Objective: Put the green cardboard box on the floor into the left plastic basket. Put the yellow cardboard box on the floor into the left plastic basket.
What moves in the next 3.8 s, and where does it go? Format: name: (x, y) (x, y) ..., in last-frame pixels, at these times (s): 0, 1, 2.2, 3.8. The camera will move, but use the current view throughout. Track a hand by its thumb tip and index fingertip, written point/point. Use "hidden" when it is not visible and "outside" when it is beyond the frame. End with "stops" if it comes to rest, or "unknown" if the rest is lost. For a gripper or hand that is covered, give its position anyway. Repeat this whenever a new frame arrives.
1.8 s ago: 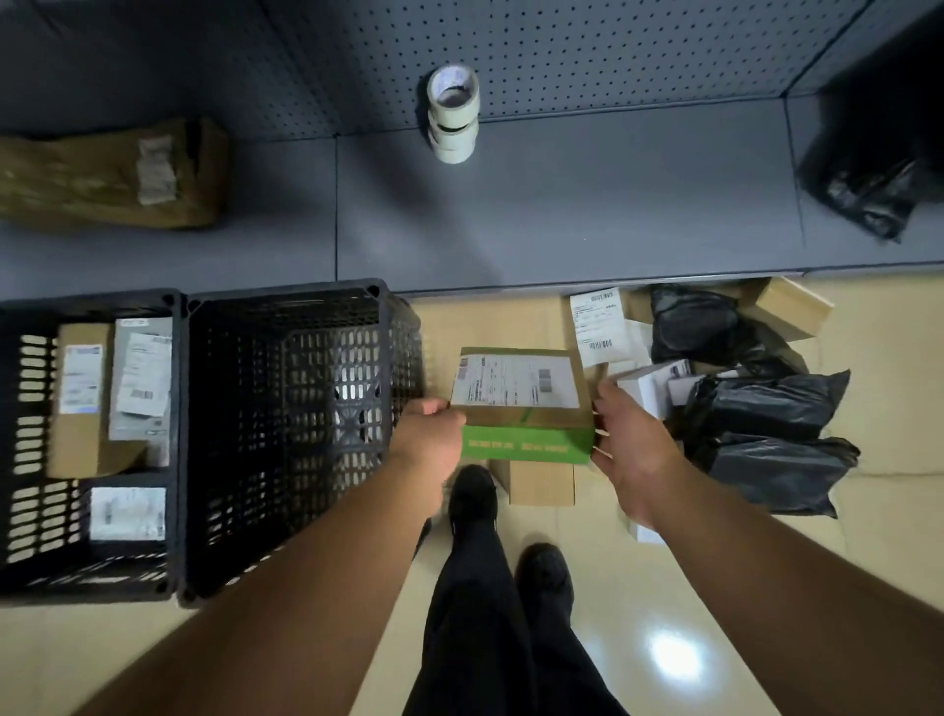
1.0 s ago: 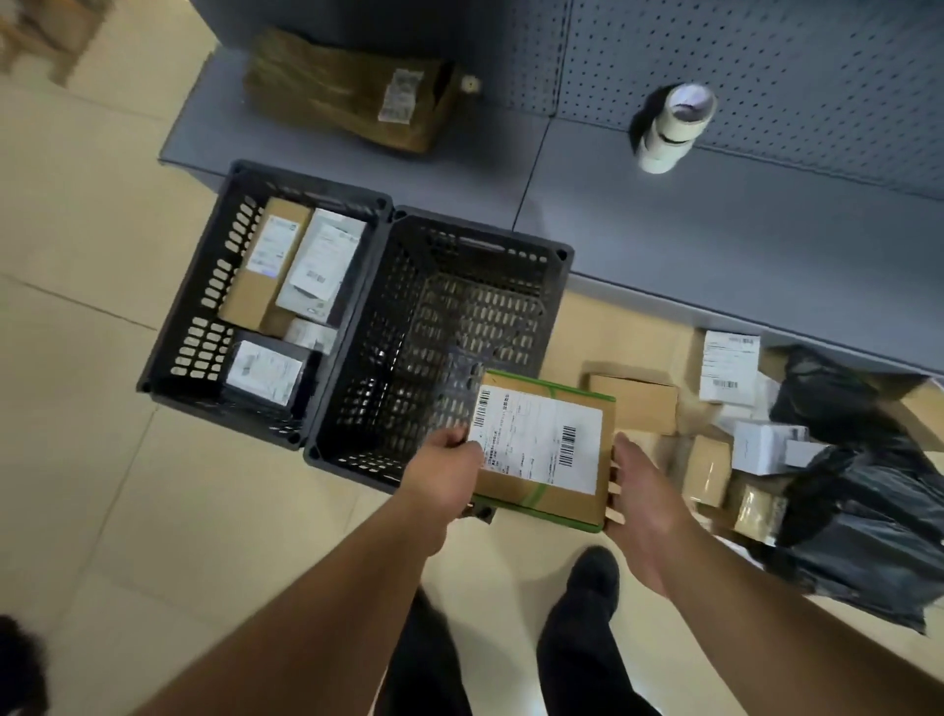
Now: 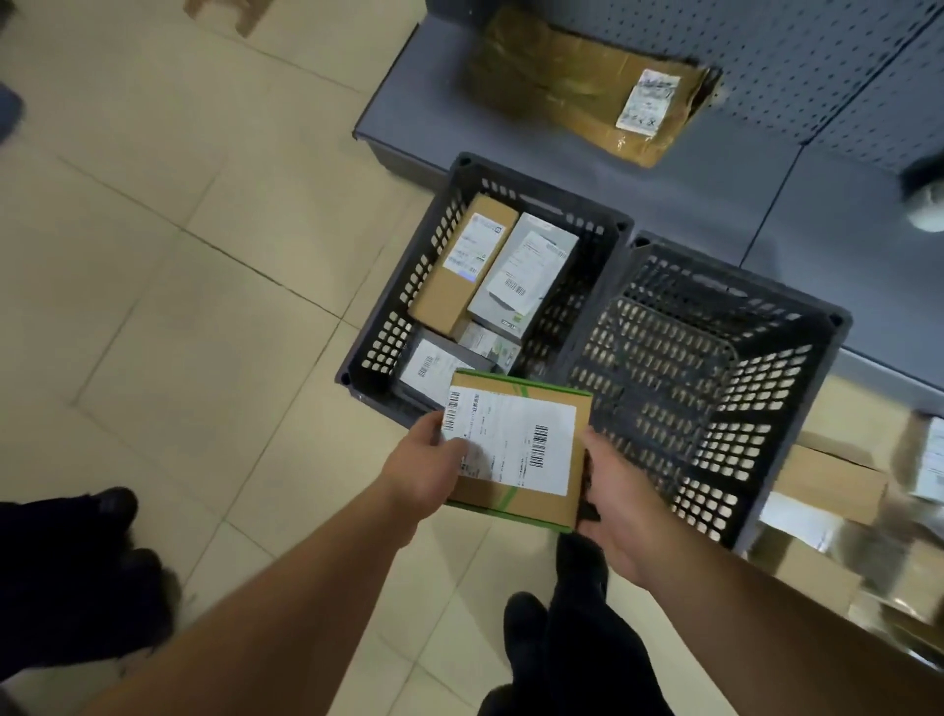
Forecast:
green-edged cardboard box: (516, 449) (447, 392) (423, 369) (423, 369)
left hand: (461, 438)/(454, 410) (424, 343)/(407, 343) (436, 358)/(434, 350) outside/(898, 515)
right hand: (584, 431)/(559, 436) (468, 355)/(472, 373) (490, 367)/(488, 378) outside

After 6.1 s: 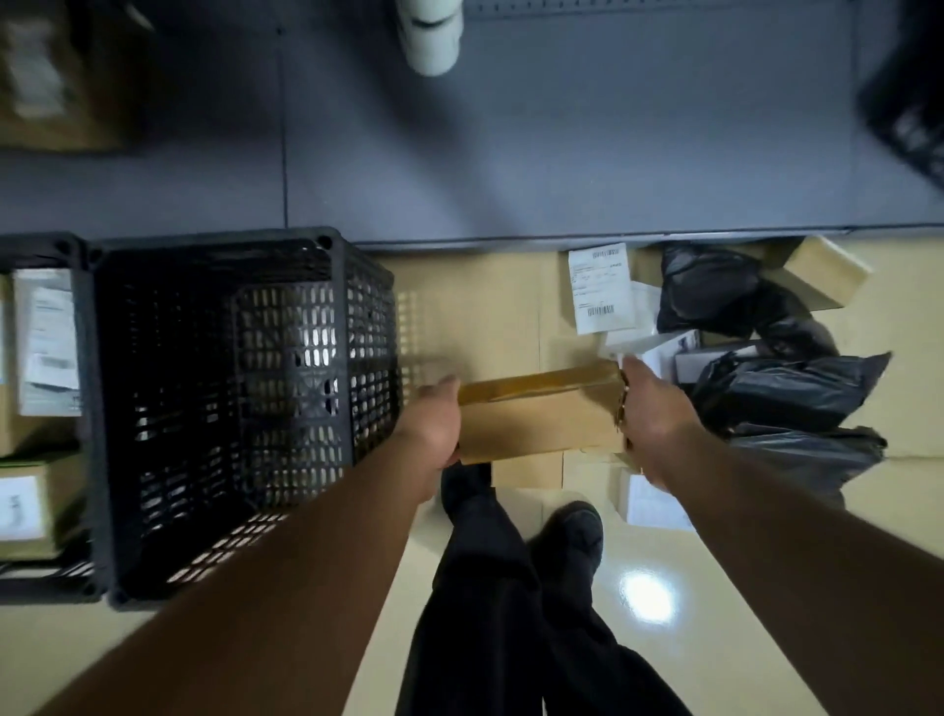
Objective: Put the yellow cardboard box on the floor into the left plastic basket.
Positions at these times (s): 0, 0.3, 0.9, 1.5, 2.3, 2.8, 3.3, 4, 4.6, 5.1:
yellow cardboard box: (538, 413) (550, 450) (440, 547) outside outside outside outside outside stops
left hand: (456, 373)/(457, 394) (437, 416)/(440, 426) (323, 646)/(303, 586) outside outside outside outside outside outside outside
right hand: (632, 363)/(611, 381) (661, 405)/(638, 433) (549, 483)/(528, 501) (115, 685)/(131, 701) outside outside outside outside outside (20, 485)/(82, 457)

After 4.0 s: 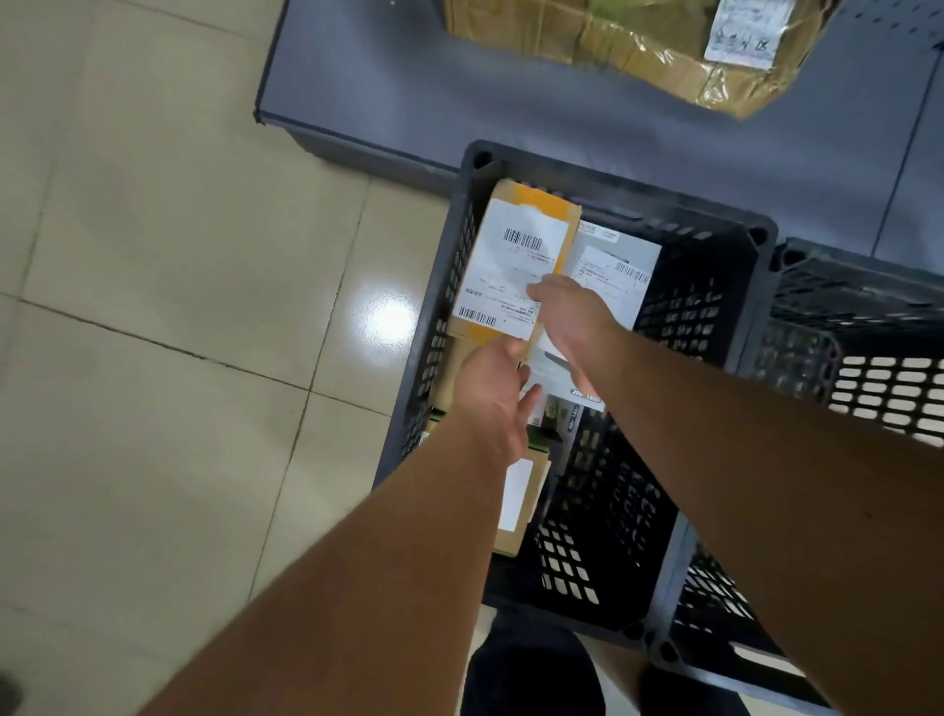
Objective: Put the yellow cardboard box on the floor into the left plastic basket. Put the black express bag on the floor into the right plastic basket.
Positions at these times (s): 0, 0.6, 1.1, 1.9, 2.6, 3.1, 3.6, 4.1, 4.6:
left hand: (520, 348)/(526, 338) (547, 409)/(561, 401) (723, 523)/(720, 506) outside outside outside outside outside outside
right hand: (535, 289)/(538, 278) (625, 377)/(618, 367) (842, 554)/(824, 517) outside outside outside outside outside outside

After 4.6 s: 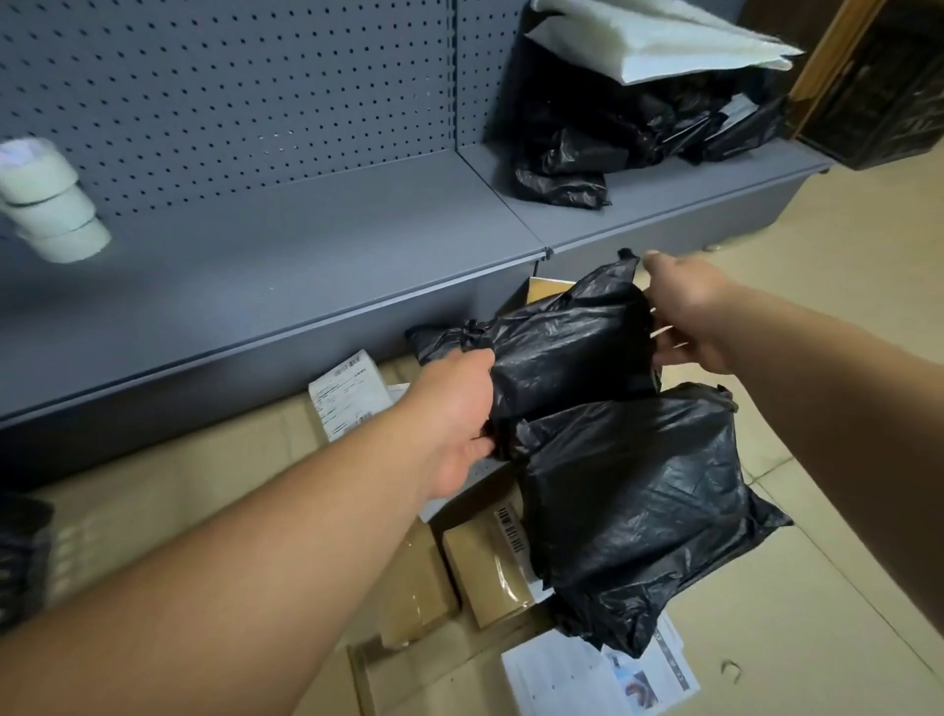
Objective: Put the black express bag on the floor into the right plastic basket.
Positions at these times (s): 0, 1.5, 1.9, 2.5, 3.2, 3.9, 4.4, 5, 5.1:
small black express bag: (568, 351) outside outside outside outside outside stops
left hand: (490, 362)/(500, 357) outside outside outside outside outside outside (434, 429)/(430, 420) (482, 439)/(475, 458)
right hand: (652, 256)/(633, 299) outside outside outside outside outside (217, 242)/(238, 223) (670, 304)/(667, 326) (687, 324)/(694, 346)

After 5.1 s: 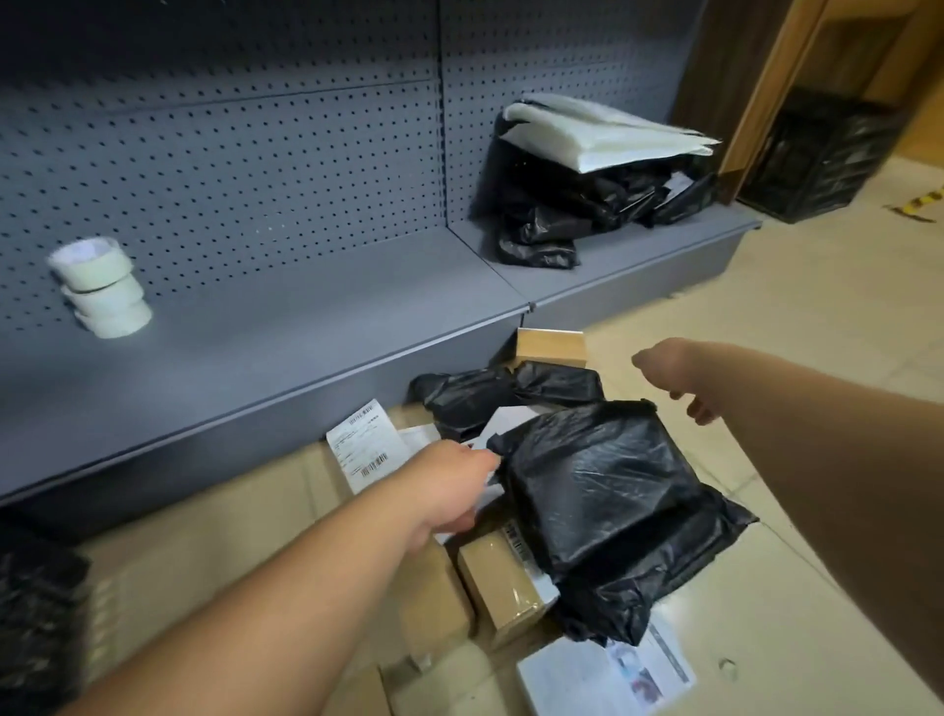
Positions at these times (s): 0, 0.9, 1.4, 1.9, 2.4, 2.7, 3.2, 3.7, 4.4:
wrinkled black express bag: (597, 480) (553, 422) (308, 374) outside outside outside outside outside outside
left hand: (490, 456)/(486, 472) (453, 379)/(471, 412) (112, 352)/(187, 365) outside outside outside outside outside outside
right hand: (646, 356)/(656, 374) (626, 343)/(623, 385) (422, 282)/(403, 333) (155, 329)/(145, 387) outside outside outside outside outside

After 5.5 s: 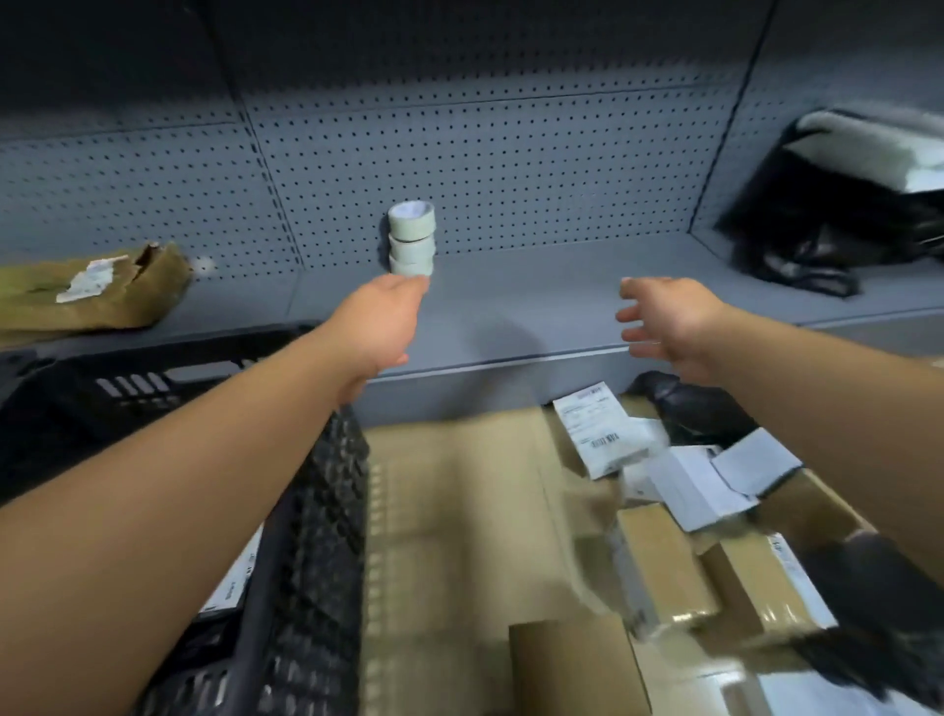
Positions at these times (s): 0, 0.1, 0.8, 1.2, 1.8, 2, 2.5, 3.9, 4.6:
flat black express bag: (878, 588) (878, 588) (878, 588) (913, 614) outside (936, 604) (715, 402) (201, 416) (191, 608)
left hand: (418, 279)/(426, 303) (480, 306)/(484, 322) (884, 506)/(852, 539) (903, 542)/(883, 564) (912, 541)/(928, 562) (887, 512)/(896, 529) (660, 369)/(661, 382) (38, 411)/(52, 412) (59, 590)/(43, 608)
right hand: (621, 286)/(613, 303) (680, 292)/(669, 313) outside outside outside outside (856, 310)/(844, 344) (273, 350)/(267, 386) (135, 606)/(128, 617)

